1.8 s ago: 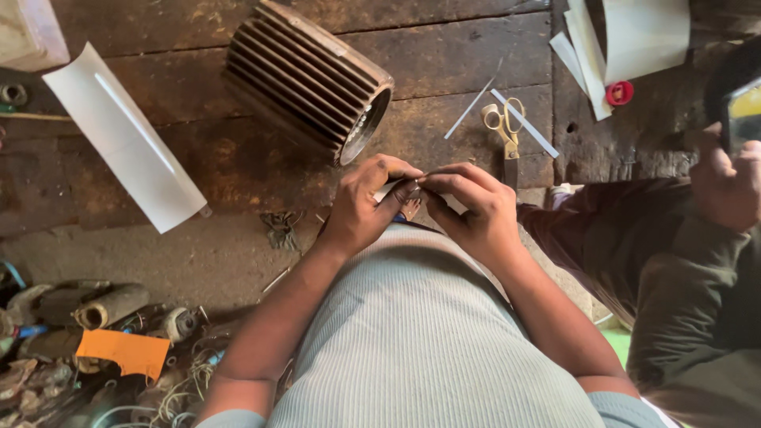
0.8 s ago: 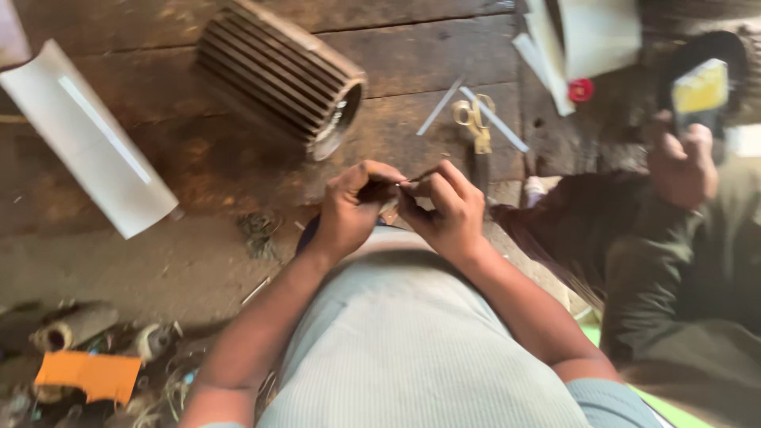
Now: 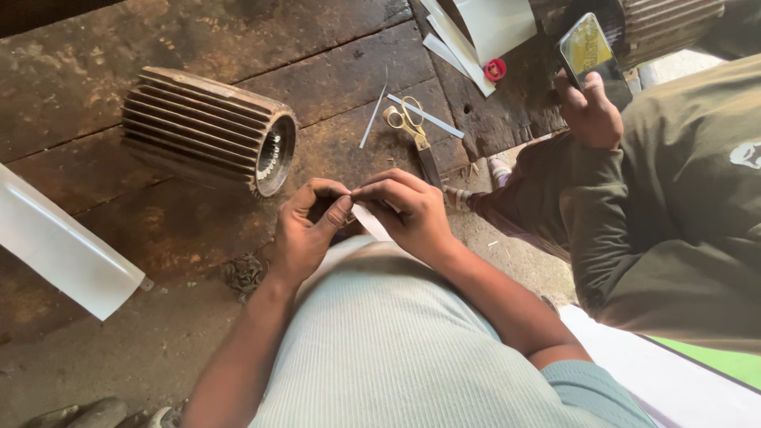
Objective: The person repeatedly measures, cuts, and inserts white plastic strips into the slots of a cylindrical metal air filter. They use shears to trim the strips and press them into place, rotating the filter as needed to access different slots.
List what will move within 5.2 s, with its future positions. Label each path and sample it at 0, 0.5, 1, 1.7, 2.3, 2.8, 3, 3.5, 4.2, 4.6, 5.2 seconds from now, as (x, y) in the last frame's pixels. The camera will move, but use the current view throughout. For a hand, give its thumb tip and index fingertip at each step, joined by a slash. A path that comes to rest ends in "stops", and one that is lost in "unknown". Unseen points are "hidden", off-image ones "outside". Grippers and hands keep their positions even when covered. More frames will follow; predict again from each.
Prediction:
gold-handled shears: (419, 138) (419, 138) (419, 138) (419, 138) (419, 138) (419, 138) (419, 138) (393, 153) (390, 152) (388, 145) (427, 160)
white plastic strip: (370, 221) (344, 205) (336, 213) (330, 238) (347, 242) (357, 235) (381, 164) (334, 151) (339, 152) (340, 152) (380, 161)
left hand: (349, 203)/(348, 196) (344, 215)/(334, 194) (313, 223)/(310, 199) (330, 230)/(327, 221) (353, 218)/(352, 211) (364, 199)/(362, 191) (378, 152)/(379, 147) (374, 173)/(377, 156) (373, 183)/(375, 158) (374, 175)/(379, 163) (387, 203)/(376, 191)
right hand: (364, 204)/(361, 191) (353, 198)/(357, 192) (372, 199)/(376, 184) (344, 236)/(347, 230) (371, 223)/(370, 214) (380, 208)/(380, 195) (390, 165)/(396, 156) (393, 153)/(398, 142) (390, 157)/(388, 145) (396, 149)/(390, 137) (394, 150)/(396, 143)

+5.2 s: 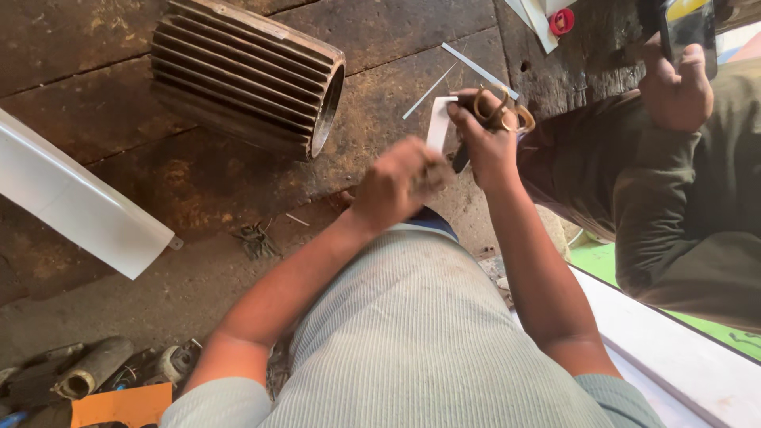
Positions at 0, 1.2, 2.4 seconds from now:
gold-handled shears: (487, 125) (437, 110) (442, 70)
white plastic strip: (440, 124) (382, 105) (363, 115)
left hand: (450, 174)/(437, 158) (411, 151)/(419, 124) (421, 111)/(434, 99)
right hand: (453, 111)/(455, 103) (438, 120)/(438, 104) (432, 64)/(449, 48)

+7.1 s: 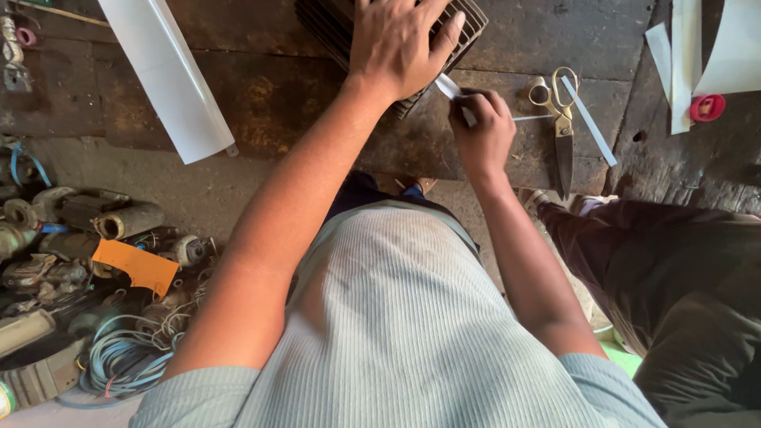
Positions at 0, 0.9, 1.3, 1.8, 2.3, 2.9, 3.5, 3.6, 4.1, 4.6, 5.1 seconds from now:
finned cylindrical metal housing: hidden hidden (393, 39) (455, 87) (436, 78) (436, 79) (438, 77) (439, 77) (441, 78) (397, 50) (339, 93)
right hand: (445, 91)/(451, 77) (429, 84)/(438, 72) (457, 90)/(452, 81) (458, 139)/(461, 125) (447, 160)/(447, 143) (443, 151)/(437, 132) (447, 145)/(442, 127) (452, 148)/(448, 129) (442, 140)/(441, 124) (464, 126)/(470, 97) (411, 102)/(404, 110)

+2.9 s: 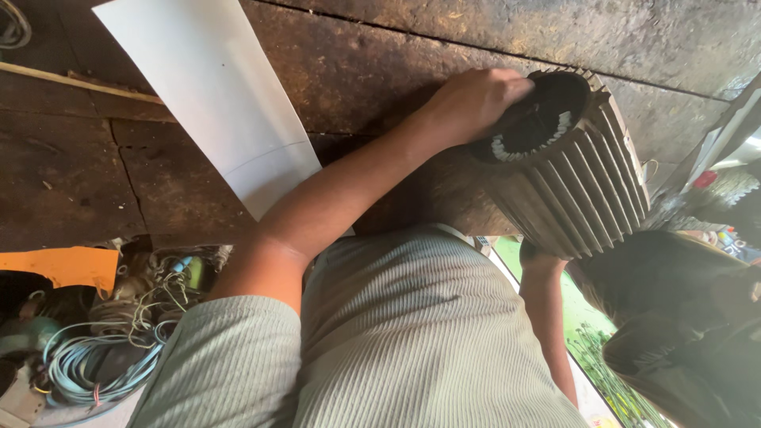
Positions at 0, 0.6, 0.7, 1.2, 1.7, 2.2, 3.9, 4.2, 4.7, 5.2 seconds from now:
finned cylindrical metal housing: (561, 163) (564, 160) (566, 160) (565, 157) (561, 157) (473, 170) (496, 123) (486, 112) (470, 100) (473, 102)
left hand: (516, 92)/(525, 86) (512, 89)/(530, 80) (512, 85)/(535, 76) (500, 84)/(530, 67) (512, 183)/(533, 125) (481, 187)/(463, 162) (617, 103)/(550, 53) (606, 90)/(529, 44) (577, 67)/(499, 30) (578, 57)/(479, 66)
right hand: (541, 217)/(541, 201) (544, 211)/(544, 196) (546, 212)/(548, 196) (548, 213)/(547, 196) (600, 236)/(592, 190) (570, 219)/(524, 188) (697, 149)/(733, 140) (693, 148)/(711, 147) (690, 164)/(706, 155) (677, 173)/(694, 168)

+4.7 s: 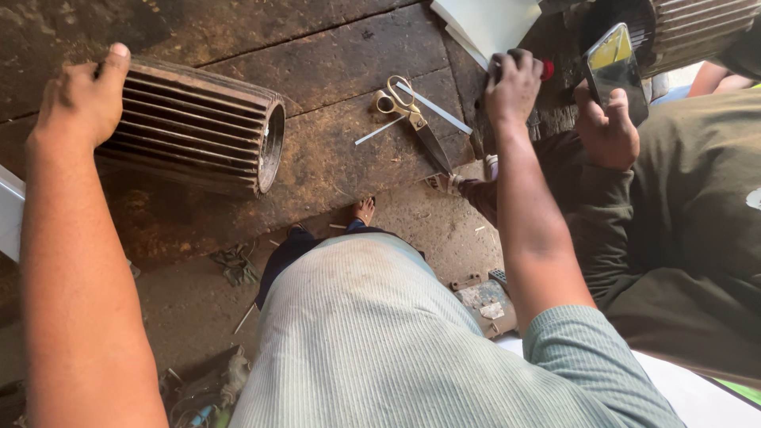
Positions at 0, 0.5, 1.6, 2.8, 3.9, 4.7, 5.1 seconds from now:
white plastic strip: hidden (496, 73) (492, 95) (351, 208) (316, 268) (332, 236) (328, 232)
left hand: (120, 47)/(102, 66) (107, 41)/(106, 92) (302, 171)/(298, 169) (372, 201)/(368, 191) (326, 237)/(321, 228) (331, 241)/(331, 215) (328, 225)/(326, 214)
right hand: (494, 65)/(499, 48) (496, 81)/(509, 65) (488, 110)/(510, 102) (385, 216)/(384, 201) (340, 239)/(342, 231) (364, 224)/(374, 211) (345, 227)/(346, 215)

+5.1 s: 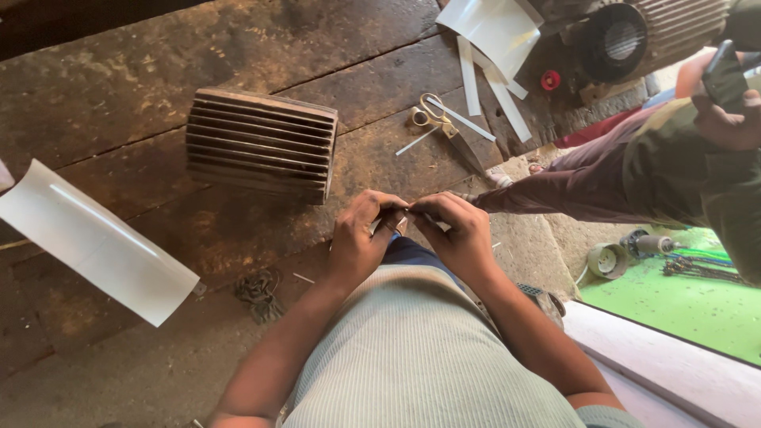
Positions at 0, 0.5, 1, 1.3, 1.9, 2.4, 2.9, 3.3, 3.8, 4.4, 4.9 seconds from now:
gold-handled shears: (448, 128) (448, 128) (448, 128) (448, 128) (427, 169) (426, 173) (442, 183) (468, 175) (441, 157) (425, 160) (432, 136)
white plastic strip: (401, 221) (410, 213) (406, 227) (419, 163) (373, 156) (375, 156) (392, 152) (426, 189) (364, 155) (371, 159) (362, 157)
left hand: (401, 214)/(400, 203) (401, 212)/(401, 204) (412, 205)/(407, 198) (416, 153)/(419, 152) (410, 185)/(411, 166) (407, 189)/(411, 170) (423, 186)/(426, 188) (430, 169)/(421, 163) (413, 167)/(411, 166) (408, 190)/(412, 166) (416, 171)/(422, 161)
right hand: (415, 216)/(415, 204) (411, 212)/(417, 208) (422, 211)/(423, 202) (424, 162)/(430, 152) (428, 170)/(426, 158) (427, 171)/(424, 164) (429, 156)/(425, 172) (439, 167)/(439, 159) (431, 154)/(440, 149) (428, 164)/(422, 147) (427, 136)/(434, 120)

